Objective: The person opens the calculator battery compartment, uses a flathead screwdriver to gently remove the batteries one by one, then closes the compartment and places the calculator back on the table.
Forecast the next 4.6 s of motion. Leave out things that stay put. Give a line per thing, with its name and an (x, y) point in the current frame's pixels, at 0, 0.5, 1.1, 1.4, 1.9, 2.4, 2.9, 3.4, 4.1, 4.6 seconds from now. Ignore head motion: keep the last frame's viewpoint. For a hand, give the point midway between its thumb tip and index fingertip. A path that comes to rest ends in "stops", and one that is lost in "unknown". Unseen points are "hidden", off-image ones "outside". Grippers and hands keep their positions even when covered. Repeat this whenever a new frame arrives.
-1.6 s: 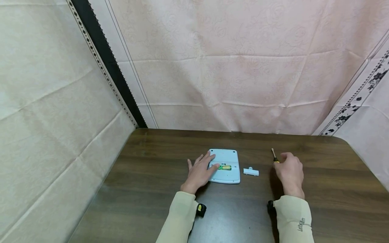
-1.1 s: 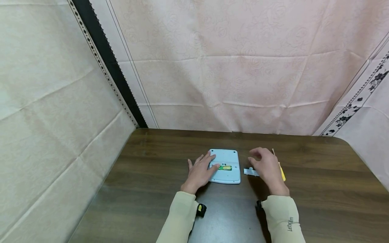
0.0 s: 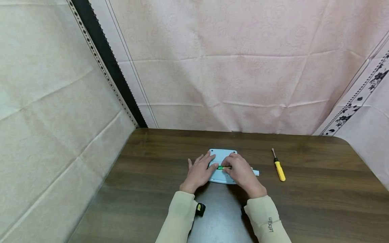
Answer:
green battery: (224, 168) (223, 168) (223, 168) (225, 165) (229, 158) (238, 152) (242, 150) (246, 155) stops
right hand: (221, 169) (221, 169) (222, 168) (223, 165) (228, 159) (237, 152) (241, 150) (245, 155) (246, 158) (246, 158)

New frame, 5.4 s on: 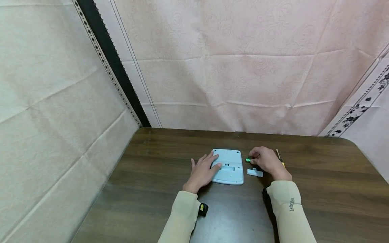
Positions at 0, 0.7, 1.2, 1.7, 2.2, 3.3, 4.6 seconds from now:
light blue battery cover: (255, 173) (255, 173) (255, 173) (255, 173) (254, 173) (251, 166) (228, 167)
right hand: (250, 160) (249, 160) (251, 161) (255, 167) (254, 171) (250, 162) (227, 164)

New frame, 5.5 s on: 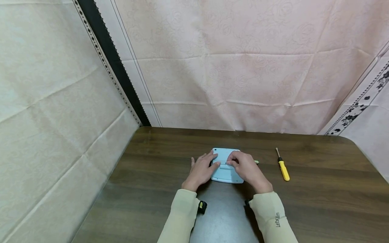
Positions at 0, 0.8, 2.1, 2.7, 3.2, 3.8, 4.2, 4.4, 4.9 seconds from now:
right hand: (227, 163) (227, 163) (232, 164) (233, 164) (233, 164) (236, 164) stops

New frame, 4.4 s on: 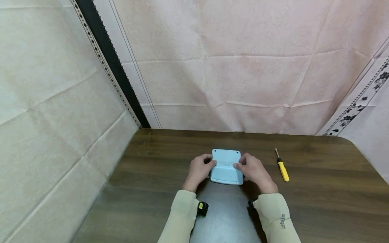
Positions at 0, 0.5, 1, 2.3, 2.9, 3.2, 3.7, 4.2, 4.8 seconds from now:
light blue calculator: (227, 167) (226, 167) (227, 164) (228, 154) (227, 155) stops
left hand: (213, 158) (210, 160) (212, 160) (212, 152) (211, 149) (210, 149) (209, 148) (209, 149) (208, 152)
right hand: (236, 165) (236, 163) (237, 160) (241, 154) (239, 151) stops

